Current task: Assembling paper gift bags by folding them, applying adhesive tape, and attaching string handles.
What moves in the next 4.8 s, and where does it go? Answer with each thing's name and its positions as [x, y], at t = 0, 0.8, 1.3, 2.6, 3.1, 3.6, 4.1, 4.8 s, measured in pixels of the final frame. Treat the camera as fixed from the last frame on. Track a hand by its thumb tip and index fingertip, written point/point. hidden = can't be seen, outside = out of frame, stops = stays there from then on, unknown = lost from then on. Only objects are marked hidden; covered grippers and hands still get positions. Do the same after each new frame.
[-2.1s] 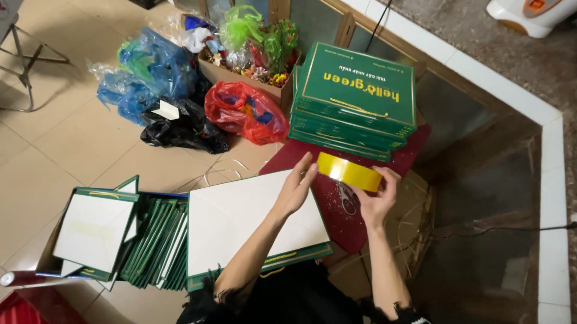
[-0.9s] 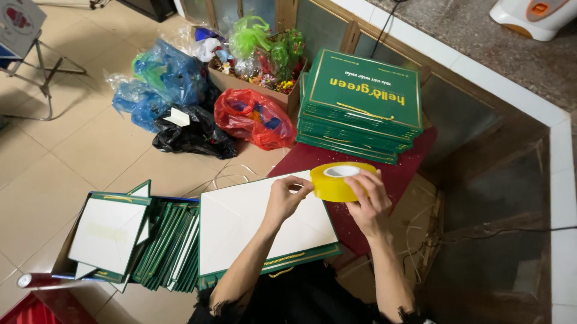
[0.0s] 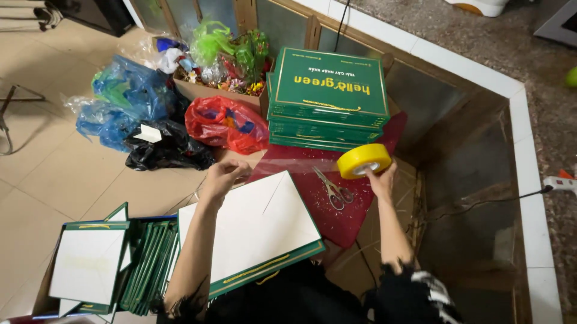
yellow tape roll: [364, 161] [351, 165] stops
metal scissors: [334, 190] [328, 198] [321, 192] [326, 192] stops
left hand: [248, 167]/[247, 166] [246, 170]/[240, 158] [259, 168]/[259, 156] [242, 181]/[234, 173] [204, 215]/[194, 209] [209, 227]/[205, 221] [214, 224]/[191, 218] [210, 233]/[197, 234]
right hand: [367, 169]/[394, 158] [332, 213]/[329, 206] [327, 192]/[312, 202] [247, 197]/[253, 181] [271, 202]/[270, 200] [266, 205]/[267, 203] [224, 251]/[217, 228] [228, 252]/[219, 237]

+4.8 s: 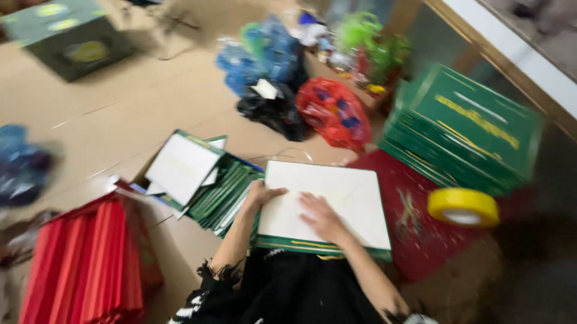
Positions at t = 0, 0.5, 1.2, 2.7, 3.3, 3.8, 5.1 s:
yellow tape roll: [463, 208] [463, 208] [463, 208] [463, 208] [466, 199] [470, 201] [403, 204]
green and white paper bag: [323, 209] [199, 161] [180, 171] stops
green and white paper bag: [476, 121] [476, 121] [476, 121] [355, 170] [318, 203] [330, 212] [348, 200]
left hand: [286, 192]/[273, 187] [199, 187]/[201, 186] [259, 174]/[259, 169] [303, 152]/[292, 121] [277, 178]/[264, 184] [293, 181]/[286, 154] [396, 217]/[390, 210]
right hand: [300, 216]/[298, 199] [384, 196]/[385, 184] [428, 134]/[461, 112] [433, 83]/[427, 73] [480, 183]/[484, 175] [457, 212]/[489, 194] [406, 208]/[434, 186]

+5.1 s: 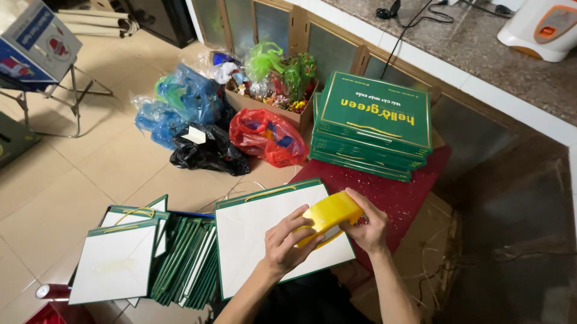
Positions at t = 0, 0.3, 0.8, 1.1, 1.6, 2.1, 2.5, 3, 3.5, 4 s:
yellow tape roll: [330, 217] [333, 233] [304, 262] [300, 261] [306, 254] [311, 250] [311, 244] [384, 189] [390, 189] [402, 190]
left hand: [323, 235]/[314, 231] [323, 252]/[331, 223] [301, 269]/[291, 261] [293, 260]/[288, 254] [299, 265]/[300, 247] [295, 265]/[296, 255] [300, 263]/[297, 258] [300, 238]/[306, 230] [325, 212]/[332, 208] [296, 209]/[293, 214]
right hand: [336, 218]/[349, 191] [318, 234]/[325, 207] [313, 248]/[319, 219] [305, 243]/[312, 214] [307, 248]/[313, 219] [310, 258]/[314, 229] [309, 252]/[309, 223] [388, 191]/[401, 179] [398, 189]/[411, 188] [406, 178]/[421, 178]

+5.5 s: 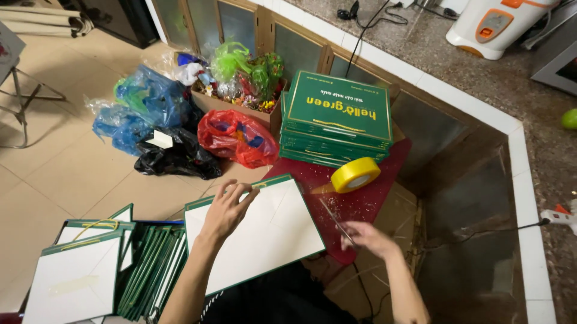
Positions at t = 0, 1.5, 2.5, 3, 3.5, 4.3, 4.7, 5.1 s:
green and white paper bag: [255, 234] [255, 234] [255, 234] [255, 234] [221, 235] [109, 260] [78, 259] [78, 259]
left hand: [249, 195]/[257, 191] [239, 191]/[228, 191] [220, 242]/[213, 243] [219, 238]/[182, 237] [193, 240]/[183, 244] [117, 301]/[119, 304] [156, 271]/[148, 270] [233, 218]/[233, 213]
right hand: [343, 240]/[337, 228] [336, 218]/[334, 213] [286, 216]/[287, 212] [265, 226]/[261, 217] [269, 228]/[276, 204] [171, 262]/[174, 238] [270, 190]/[267, 184] [307, 132]/[319, 112]

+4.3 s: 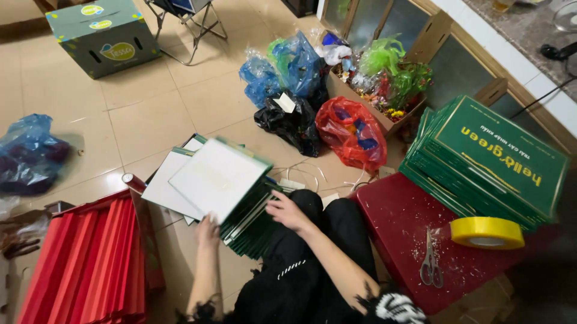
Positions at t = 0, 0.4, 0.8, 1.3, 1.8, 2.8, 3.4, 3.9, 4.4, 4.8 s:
yellow tape roll: [487, 233] [487, 233] [487, 233] [487, 233] [487, 233] [487, 233] [487, 233] [487, 233] [475, 227] [498, 226]
metal scissors: [430, 261] [430, 261] [430, 261] [430, 261] [430, 261] [430, 261] [429, 254] [430, 263] [476, 261] [476, 259]
green and white paper bag: [219, 178] [200, 166] stops
green and white paper bag: [499, 155] [499, 155] [499, 155] [508, 144] [407, 155] [348, 239] [355, 232] stops
left hand: [208, 212]/[207, 214] [245, 207]/[240, 202] [342, 204]/[343, 200] [337, 204]/[337, 200] [327, 187]/[337, 153] [267, 166]/[275, 171] [381, 200]/[387, 186] [435, 229]/[426, 213] [438, 223]/[427, 224] [399, 213]/[387, 214]
right hand: [266, 209]/[274, 190] [379, 197]/[378, 190] [452, 161]/[479, 148] [464, 162]/[472, 155] [396, 193]/[398, 194] [395, 252]/[398, 244] [425, 266]/[434, 255] [435, 287]/[431, 263] [463, 270]/[473, 265] [469, 264]/[477, 260]

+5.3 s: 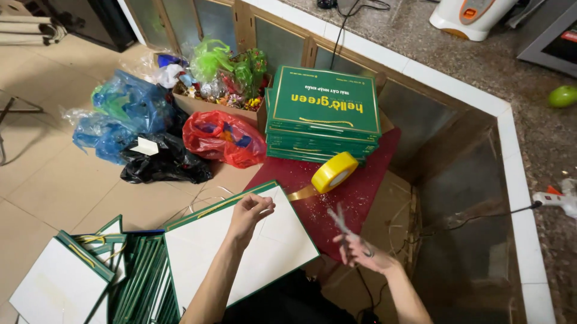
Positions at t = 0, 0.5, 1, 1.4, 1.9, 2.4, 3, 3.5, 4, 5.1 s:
metal scissors: [348, 231] [324, 203] [321, 202] [316, 209] [324, 210] stops
green and white paper bag: [242, 252] [242, 252] [242, 252] [242, 252] [242, 252] [242, 252] [242, 252] [242, 252] [242, 252] [180, 232]
left hand: [268, 200]/[262, 206] [269, 201]/[263, 205] [267, 202]/[262, 206] [266, 203]/[260, 207] [243, 199]/[237, 194] [224, 208]/[223, 204] [211, 234]/[208, 231] [208, 261]/[198, 253] [210, 262]/[188, 250] [133, 281]/[132, 282]
right hand: [356, 240]/[335, 240] [328, 202]/[316, 213] [322, 202]/[315, 216] [312, 220]/[320, 213] [315, 220]/[325, 215] [308, 209]/[308, 197] [257, 233]/[254, 221] [258, 239]/[255, 221] [257, 238]/[259, 217] [292, 214]/[290, 201]

